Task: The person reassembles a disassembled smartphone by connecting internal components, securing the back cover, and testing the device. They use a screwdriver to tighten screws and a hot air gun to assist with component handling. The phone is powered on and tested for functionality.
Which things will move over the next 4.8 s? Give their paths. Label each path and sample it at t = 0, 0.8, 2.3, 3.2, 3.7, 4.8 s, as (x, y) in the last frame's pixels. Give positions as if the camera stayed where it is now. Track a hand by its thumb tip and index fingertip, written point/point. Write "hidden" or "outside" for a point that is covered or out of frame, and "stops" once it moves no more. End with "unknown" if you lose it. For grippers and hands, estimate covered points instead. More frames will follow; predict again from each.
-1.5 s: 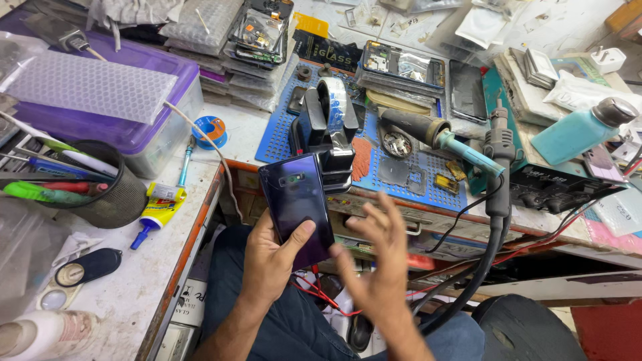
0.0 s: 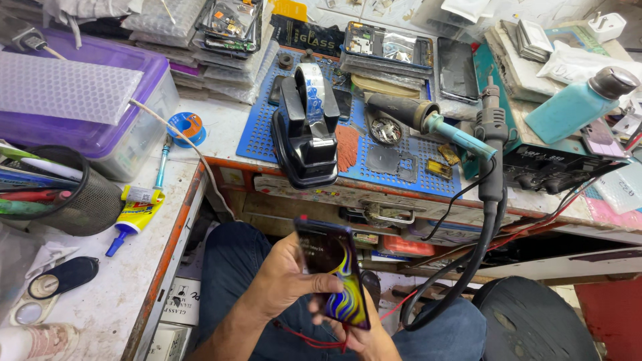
dark blue smartphone: (332, 273) (324, 262) (335, 273) (337, 277) (337, 262) (342, 272)
red charging cable: (316, 343) (328, 335) (330, 324) (330, 330) (329, 321) (328, 311)
strip of clear tape: hidden hidden (358, 222) (355, 226) (346, 228) (354, 254)
left hand: (339, 283)/(340, 233) (331, 260)/(332, 238) (339, 271)/(336, 251) (338, 267)/(335, 248) (341, 259)/(335, 239) (346, 281)/(339, 257)
right hand: (342, 282)/(327, 275) (344, 270)/(355, 249) (362, 252)/(363, 238) (364, 247)/(363, 236) (346, 248)/(381, 199) (353, 265)/(361, 241)

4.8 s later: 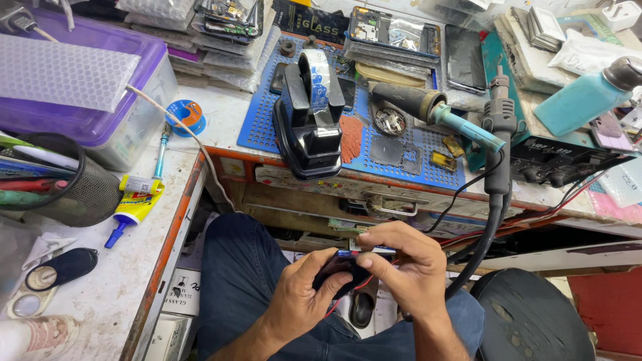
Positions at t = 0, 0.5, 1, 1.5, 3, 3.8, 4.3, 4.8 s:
dark blue smartphone: (346, 269) (353, 277) (330, 239) (306, 188) (297, 225) (296, 216) (304, 211) (307, 216)
red charging cable: (332, 308) (332, 306) (333, 303) (323, 288) (319, 310) (308, 310) (306, 301) (310, 310)
strip of clear tape: (359, 251) (355, 272) hidden hidden hidden hidden hidden hidden
strip of clear tape: hidden hidden hidden (325, 116) hidden (386, 179) (323, 176) (323, 180)
left hand: (350, 278)/(343, 253) (355, 285)/(348, 262) (323, 234)/(320, 217) (289, 157)/(302, 143) (280, 201)/(290, 183) (255, 178)/(294, 166) (318, 216)/(303, 188) (323, 221)/(307, 192)
right hand: (359, 262)/(366, 238) (352, 259)/(359, 265) (372, 150)/(362, 146) (327, 106)/(350, 90) (322, 225)/(331, 196) (434, 201)/(411, 162) (337, 195)/(363, 140) (332, 187)/(368, 128)

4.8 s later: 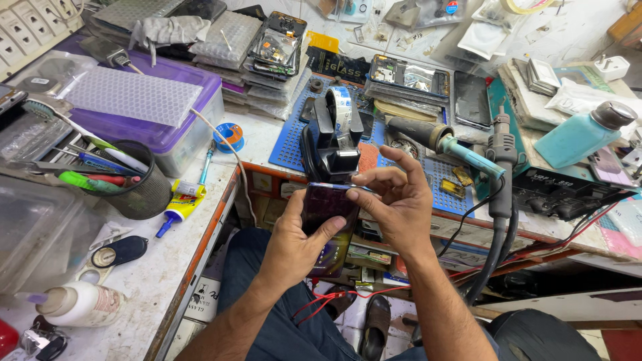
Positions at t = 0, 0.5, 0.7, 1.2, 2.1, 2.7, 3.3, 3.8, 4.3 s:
dark blue smartphone: (329, 216) (333, 220) (339, 225) (357, 241) (326, 195) (321, 205) (327, 216) (323, 216) (327, 223)
red charging cable: (327, 297) (331, 283) (334, 280) (364, 270) (341, 283) (344, 296) stops
strip of clear tape: (343, 187) (348, 195) (352, 197) (357, 237) hidden hidden hidden hidden hidden
strip of clear tape: hidden hidden hidden hidden (349, 142) (350, 162) (335, 178) (331, 179) (339, 185)
left hand: (342, 220)/(330, 197) (345, 226)/(333, 201) (348, 230)/(339, 204) (361, 256)/(349, 229) (321, 167)/(327, 155) (318, 182)/(315, 166) (320, 189)/(319, 178) (318, 181)/(320, 177) (323, 187)/(325, 186)
right hand: (351, 192)/(381, 146) (361, 193)/(361, 185) (363, 184)/(367, 195) (368, 222)/(329, 209) (354, 148)/(373, 140) (350, 162)/(373, 151) (371, 206)/(375, 172) (350, 220)/(368, 179) (351, 188)/(349, 186)

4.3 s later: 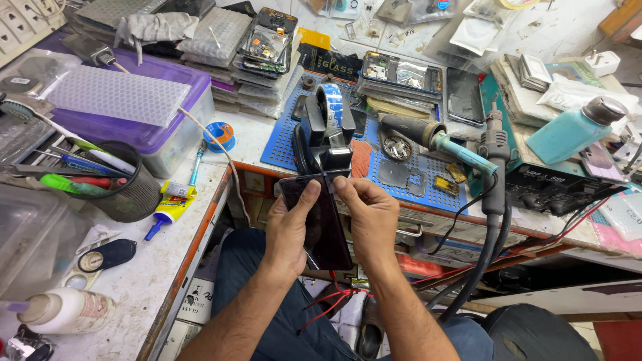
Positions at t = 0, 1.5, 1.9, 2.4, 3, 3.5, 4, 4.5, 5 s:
red charging cable: (339, 294) (344, 310) (342, 300) (335, 309) (311, 312) (323, 302) (311, 314) (315, 305) (326, 298)
left hand: (314, 186)/(316, 185) (305, 200)/(316, 192) (307, 222)/(332, 210) (278, 214)/(326, 200) (272, 213)/(318, 196) (274, 214)/(319, 197) (278, 218)/(322, 201) (270, 214)/(315, 194) (269, 212)/(314, 195)
right hand: (342, 186)/(340, 184) (335, 225)/(340, 207) (353, 214)/(369, 195) (386, 197)/(383, 166) (325, 278)/(316, 252) (345, 268)/(346, 240) (316, 274)/(317, 243) (329, 278)/(329, 254) (353, 283)/(364, 258)

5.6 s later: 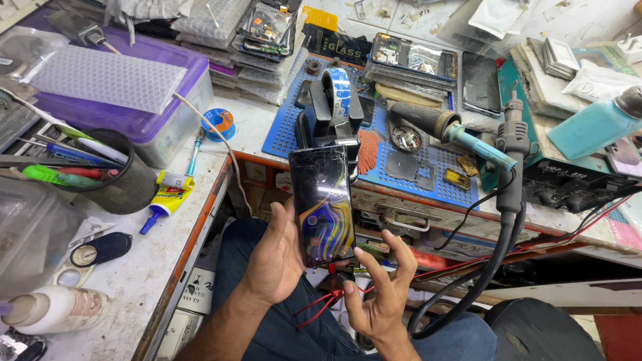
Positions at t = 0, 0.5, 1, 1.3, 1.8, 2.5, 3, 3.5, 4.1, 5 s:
dark blue smartphone: (322, 206) (327, 206) (329, 208) (327, 211) (332, 211) (334, 215) (333, 215) (335, 215) (332, 204) (325, 189)
red charging cable: (329, 298) (320, 301) (328, 296) (330, 302) (326, 307) (326, 305) (322, 310) (322, 313) (318, 308) (321, 297)
left hand: (271, 202)/(323, 186) (276, 206)/(323, 191) (277, 209)/(324, 191) (275, 212)/(325, 195) (279, 212)/(329, 196) (281, 216)/(332, 200) (279, 217)/(331, 200) (283, 217)/(332, 199) (280, 199)/(331, 184) (270, 187)/(326, 169)
right hand: (346, 279)/(359, 250) (308, 283)/(326, 239) (309, 283)/(330, 241) (339, 266)/(365, 229) (335, 271)/(365, 232) (303, 285)/(323, 241) (326, 272)/(340, 237) (327, 265)/(338, 232) (319, 255)/(326, 223) (324, 255)/(343, 215)

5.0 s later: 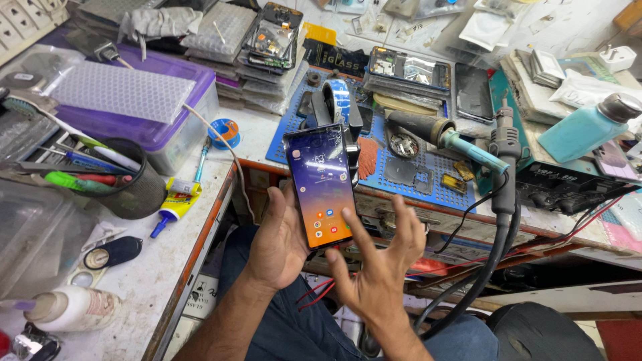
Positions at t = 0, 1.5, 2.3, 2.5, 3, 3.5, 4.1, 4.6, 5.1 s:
dark blue smartphone: (320, 188) (322, 184) (326, 183) (330, 188) (338, 200) (332, 201) (326, 195) (332, 201) (326, 197)
red charging cable: (319, 290) (320, 289) (336, 285) (317, 300) (314, 311) (329, 296) (323, 294) (325, 298) (328, 298)
left hand: (268, 187)/(320, 169) (252, 189)/(320, 168) (255, 185)/(321, 165) (258, 191)/(324, 169) (270, 202)/(336, 182) (264, 201)/(329, 183) (256, 195)/(323, 178) (264, 199)/(329, 184) (256, 196)/(322, 177)
right hand: (321, 251)/(338, 212) (321, 245)/(328, 203) (329, 275)/(341, 236) (329, 267)/(341, 224) (317, 247)/(320, 204) (348, 207)/(352, 167) (332, 266)/(339, 225) (337, 255)/(344, 213) (353, 278)/(358, 246)

